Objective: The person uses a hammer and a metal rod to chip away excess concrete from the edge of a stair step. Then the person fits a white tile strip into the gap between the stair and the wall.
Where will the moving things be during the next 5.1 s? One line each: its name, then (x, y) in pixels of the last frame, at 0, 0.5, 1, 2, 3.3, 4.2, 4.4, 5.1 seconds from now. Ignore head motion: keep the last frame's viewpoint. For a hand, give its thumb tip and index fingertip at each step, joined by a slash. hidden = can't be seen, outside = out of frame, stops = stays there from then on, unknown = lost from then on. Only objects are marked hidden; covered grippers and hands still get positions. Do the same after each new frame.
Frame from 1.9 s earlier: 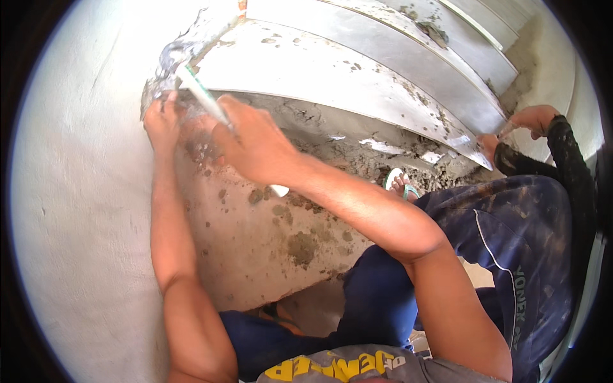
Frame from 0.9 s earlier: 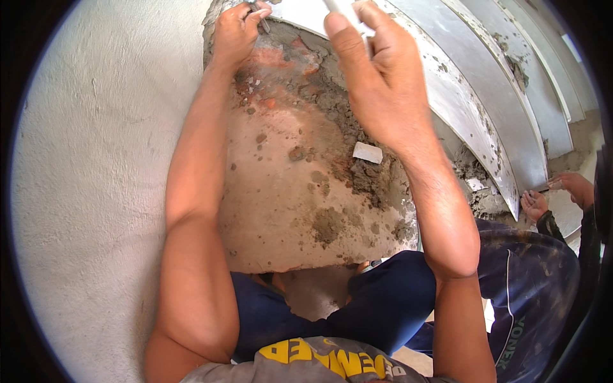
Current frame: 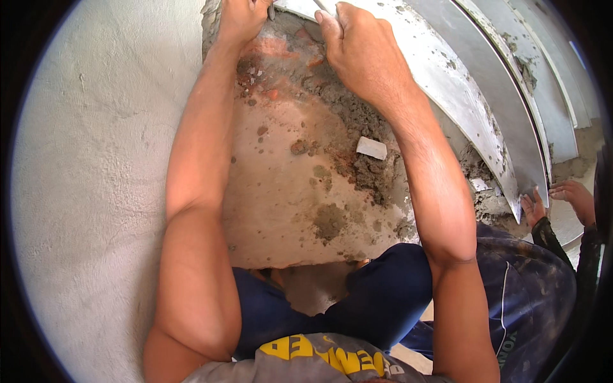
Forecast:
hammer with white and green handle: (324, 7) (343, 9) (334, 7) (320, 4) (360, 15) (325, 14) (321, 14) (328, 9)
left hand: outside outside outside/(276, 0) outside/(265, 0) outside outside/(274, 3) stops
right hand: (332, 9)/(342, 19) (330, 1)/(340, 15) outside (315, 12)/(334, 40) (344, 2)/(340, 21) outside (324, 16)/(339, 44) outside

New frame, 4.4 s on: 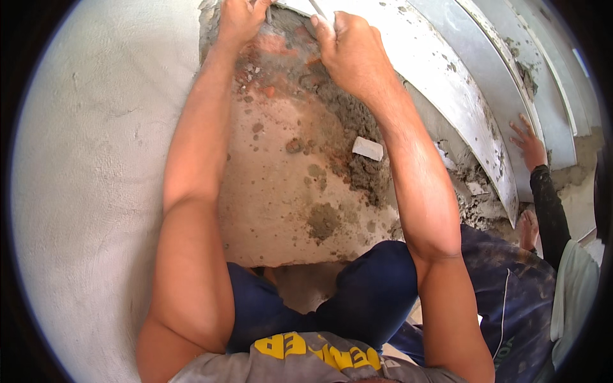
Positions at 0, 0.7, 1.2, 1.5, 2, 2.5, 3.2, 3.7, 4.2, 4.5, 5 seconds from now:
hammer with white and green handle: (321, 11) (329, 7) (334, 3) (337, 3) (342, 3) outside (326, 3) outside outside (307, 5) outside
metal rod chisel: (267, 12) (270, 13) (268, 11) (270, 15) (273, 14) outside outside outside outside outside (231, 4)
left hand: outside/(272, 1) outside outside outside/(271, 2) outside/(275, 1) outside/(269, 4) outside/(272, 1) outside/(267, 5) outside (269, 1)/(266, 6) (239, 7)/(245, 8)
right hand: (324, 14)/(338, 43) outside (319, 7)/(332, 36) outside (322, 4)/(334, 36) (312, 8)/(331, 41) (310, 4)/(329, 34) (313, 5)/(330, 33) outside (306, 24)/(320, 43) (364, 1)/(377, 46)

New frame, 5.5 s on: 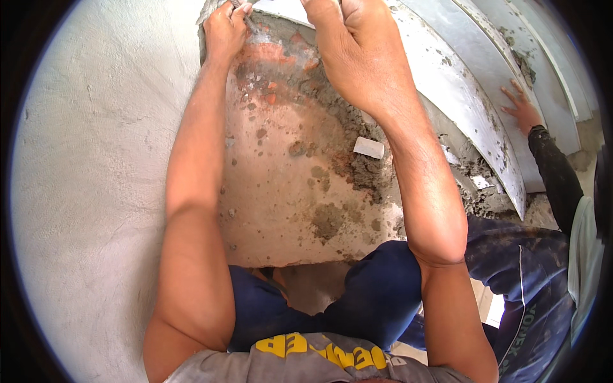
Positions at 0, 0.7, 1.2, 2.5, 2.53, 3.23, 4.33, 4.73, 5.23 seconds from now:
hammer with white and green handle: (337, 5) (281, 23) (302, 3) (298, 14) (283, 30) outside hidden hidden hidden
metal rod chisel: (237, 7) (240, 24) (235, 22) (250, 12) (249, 15) (246, 12) (229, 19) stops
left hand: (242, 6)/(242, 12) (256, 24)/(250, 29) (251, 23)/(241, 34) (265, 17)/(260, 18) (263, 17)/(258, 17) (259, 17)/(254, 18) (239, 12)/(240, 15) (241, 8)/(239, 11) (247, 5)/(244, 10)
right hand: outside/(315, 7) (281, 44)/(301, 52) (277, 26)/(292, 32) (287, 24)/(290, 39) (287, 30)/(293, 45) (286, 8)/(297, 31) (292, 3)/(300, 14) outside/(292, 3) outside

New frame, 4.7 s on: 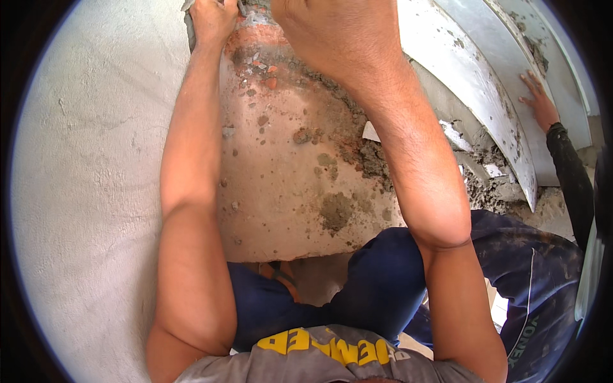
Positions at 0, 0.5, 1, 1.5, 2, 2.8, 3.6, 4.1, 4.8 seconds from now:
metal rod chisel: (221, 3) outside outside outside outside outside outside outside outside
left hand: outside outside outside outside outside outside outside outside (246, 4)/(242, 8)
right hand: outside outside outside/(301, 3) outside/(294, 2) outside outside outside (283, 1)/(300, 16) outside

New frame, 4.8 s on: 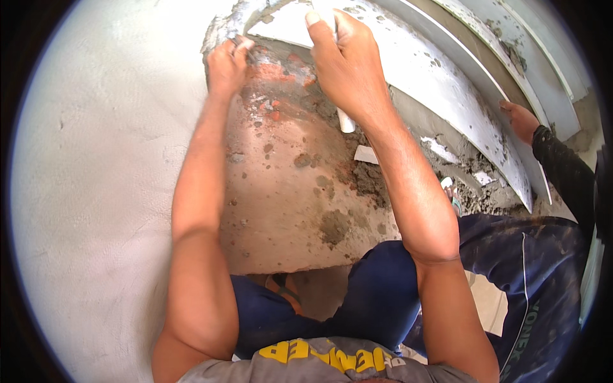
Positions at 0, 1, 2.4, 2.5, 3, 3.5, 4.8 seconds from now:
hammer with white and green handle: (326, 16) (267, 27) (268, 33) (261, 12) (265, 39) (271, 48) (327, 20)
metal rod chisel: (237, 42) (225, 37) (229, 42) (222, 40) (223, 38) (230, 40) (246, 60)
left hand: (248, 46)/(246, 50) (239, 39)/(227, 45) (241, 39)/(234, 44) (234, 38)/(229, 43) (236, 37)/(231, 43) (239, 37)/(234, 44) (247, 61)/(249, 61)
right hand: (313, 20)/(317, 37) (269, 51)/(282, 48) (275, 52)/(288, 60) (263, 43)/(278, 48) (265, 47)/(278, 56) (273, 61)/(284, 66) (313, 33)/(319, 53)

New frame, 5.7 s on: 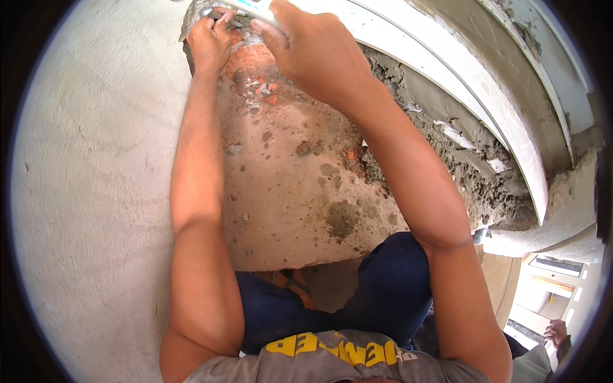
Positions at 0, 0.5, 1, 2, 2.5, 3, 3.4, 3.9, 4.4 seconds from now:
hammer with white and green handle: (257, 10) (251, 4) (257, 2) outside hidden hidden hidden hidden (260, 1)
metal rod chisel: (216, 16) (223, 11) (226, 15) (228, 18) (235, 20) (235, 22) (234, 20) (237, 14) (234, 14)
left hand: (227, 16)/(217, 34) (223, 10)/(215, 23) (223, 14)/(222, 17) (229, 9)/(235, 9) (229, 10)/(228, 16) (236, 6)/(243, 6) (231, 11)/(235, 12) (237, 11)/(239, 9) (238, 11)/(242, 10)
right hand: (269, 27)/(287, 30) (259, 11)/(271, 3) (240, 6)/(261, 10) outside/(304, 10) outside outside outside outside (270, 6)/(282, 12)

